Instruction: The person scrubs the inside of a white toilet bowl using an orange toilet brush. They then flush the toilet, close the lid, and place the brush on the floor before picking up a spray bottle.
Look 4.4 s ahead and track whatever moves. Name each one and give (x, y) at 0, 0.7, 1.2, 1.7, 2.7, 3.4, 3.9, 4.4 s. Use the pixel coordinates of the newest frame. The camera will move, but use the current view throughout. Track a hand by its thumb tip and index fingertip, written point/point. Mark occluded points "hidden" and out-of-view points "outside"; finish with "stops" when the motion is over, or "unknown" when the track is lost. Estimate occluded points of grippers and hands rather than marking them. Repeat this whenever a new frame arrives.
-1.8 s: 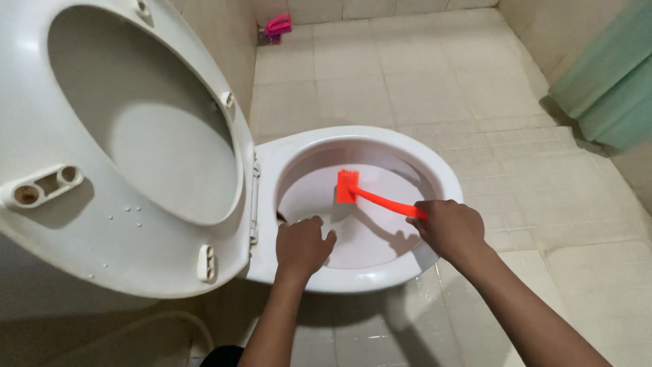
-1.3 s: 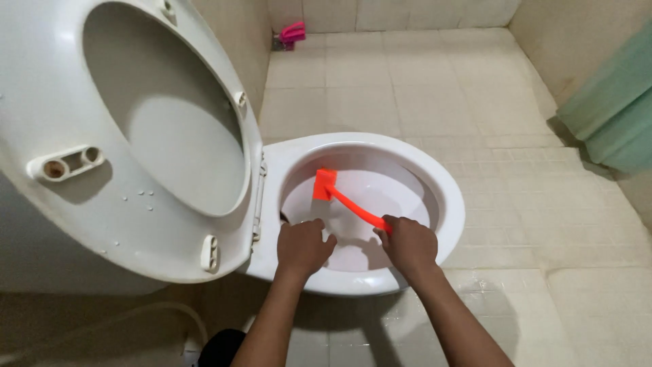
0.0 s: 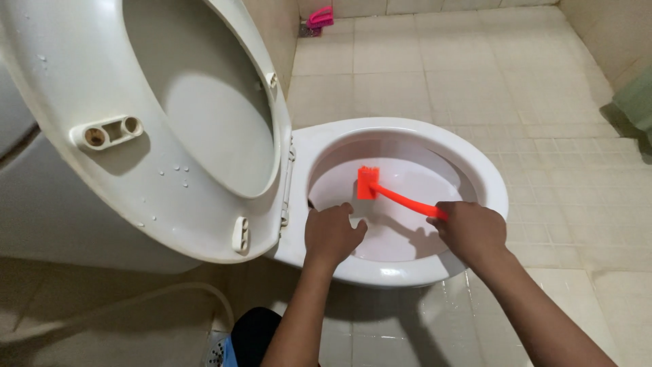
orange toilet brush: (399, 199) (414, 191) (405, 197) (400, 199) (377, 202) (381, 206) (391, 194) (439, 179)
left hand: (364, 223)/(351, 214) (365, 224)/(352, 214) (366, 223)/(352, 214) (366, 224)/(352, 216) (369, 215)/(360, 216) (368, 213)/(362, 218) (371, 217)/(362, 229) (369, 214)/(362, 220)
right hand: (430, 222)/(440, 221) (446, 220)/(455, 220) (437, 221)/(444, 217) (438, 221)/(442, 218) (425, 207)/(420, 201) (427, 207)/(422, 200) (430, 207)/(433, 198) (471, 203)/(479, 196)

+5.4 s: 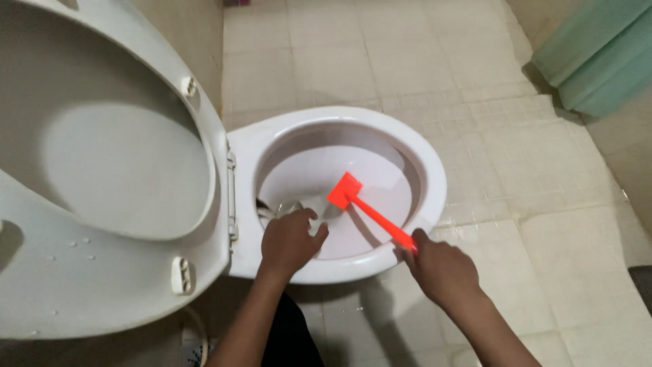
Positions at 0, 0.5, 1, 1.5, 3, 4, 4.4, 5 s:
orange toilet brush: (377, 217) (392, 212) (390, 218) (401, 215) (420, 220) (385, 219) (366, 214) (344, 213)
right hand: (403, 252)/(420, 248) (412, 254)/(430, 259) (413, 250)/(411, 264) (415, 240)/(411, 256) (447, 243)/(451, 268) (419, 240)/(431, 256) (394, 230)/(410, 244) (365, 225)/(387, 227)

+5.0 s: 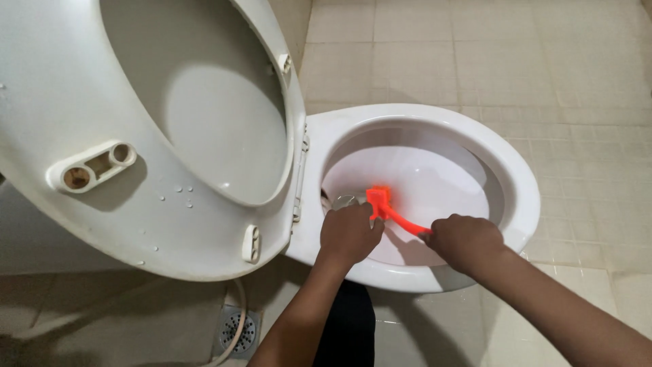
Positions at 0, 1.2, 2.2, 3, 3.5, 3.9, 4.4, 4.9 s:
orange toilet brush: (401, 221) (430, 211) (399, 209) (406, 192) (413, 186) (420, 194) (445, 203) (453, 199)
left hand: (380, 221)/(368, 221) (380, 216)/(371, 214) (379, 215)/(370, 217) (381, 214)/(371, 198) (383, 232)/(368, 195) (376, 235)/(364, 198) (378, 229)/(367, 194) (377, 230)/(366, 195)
right hand: (424, 238)/(447, 246) (460, 212)/(478, 225) (424, 225)/(442, 224) (439, 207)/(455, 219) (442, 193)/(457, 211) (449, 192)/(471, 213) (476, 199)/(488, 214) (478, 192)/(497, 207)

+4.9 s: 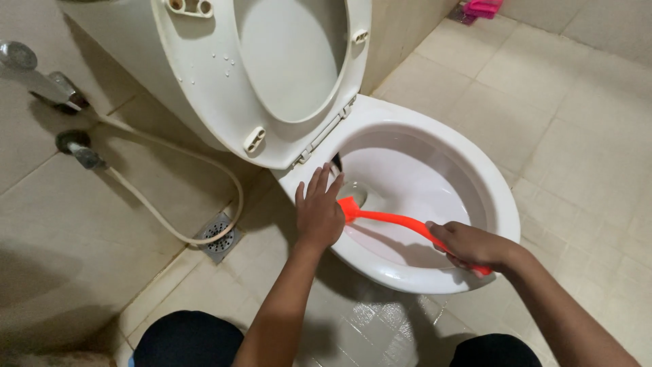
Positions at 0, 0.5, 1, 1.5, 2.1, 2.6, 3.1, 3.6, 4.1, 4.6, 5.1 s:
orange toilet brush: (407, 221) (409, 221) (407, 218) (412, 221) (408, 216) (402, 224) (400, 206) (406, 185) (402, 179) (382, 185) (377, 203)
left hand: (333, 206)/(340, 174) (331, 197)/(328, 166) (331, 199)/(330, 169) (331, 200)/(329, 169) (328, 201)/(329, 172) (328, 200)/(329, 172) (328, 200)/(331, 175) (326, 201)/(331, 178) (326, 202)/(333, 180) (327, 201)/(332, 178) (328, 201)/(328, 174)
right hand: (429, 223)/(442, 250) (430, 222)/(446, 251) (430, 219)/(446, 250) (439, 219)/(450, 251) (433, 220)/(449, 253) (421, 239)/(441, 260) (421, 234)/(438, 234) (432, 212)/(450, 216) (426, 208)/(447, 212) (408, 217)/(428, 220) (400, 228)/(417, 238)

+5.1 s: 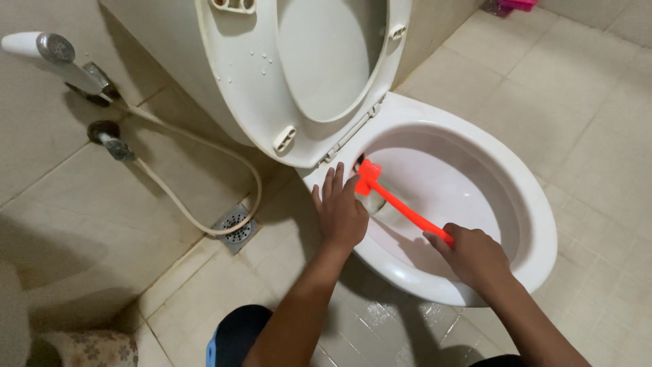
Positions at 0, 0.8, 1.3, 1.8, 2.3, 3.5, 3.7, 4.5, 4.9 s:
orange toilet brush: (404, 209) (426, 202) (464, 221) (485, 221) (490, 234) (497, 121) (505, 116) outside outside
left hand: (354, 203)/(356, 175) (365, 210)/(363, 184) (366, 211)/(367, 186) (375, 218)/(379, 192) (378, 208)/(379, 181) (384, 268)/(426, 119) (427, 331)/(491, 146) unknown
right hand: (428, 237)/(445, 248) (442, 236)/(460, 246) (486, 251)/(502, 273) (510, 255)/(522, 284) (515, 275)/(530, 312) (475, 203)/(448, 253) (484, 218)/(450, 262) outside/(574, 87) unknown

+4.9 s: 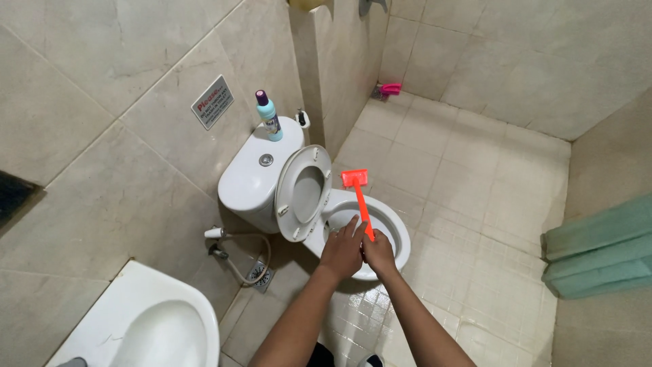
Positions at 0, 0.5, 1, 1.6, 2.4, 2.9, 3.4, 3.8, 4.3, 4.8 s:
orange toilet brush: (363, 205) (357, 179) (324, 133) (321, 124) (326, 125) (327, 127) (323, 129) stops
left hand: (359, 253)/(363, 224) (351, 226)/(358, 198) (299, 163)/(299, 146) (284, 165)/(278, 155) (283, 159)/(286, 156) (283, 161)/(286, 158) (291, 155)/(285, 151) (290, 151)/(286, 146) (288, 157)/(285, 149) (302, 148)/(298, 130)
right hand: (363, 233)/(363, 240) (360, 207)/(359, 215) (323, 156)/(324, 165) (318, 143)/(319, 153) (321, 145)/(321, 154) (323, 146)/(323, 157) (313, 148)/(316, 157) (306, 151)/(314, 156) stops

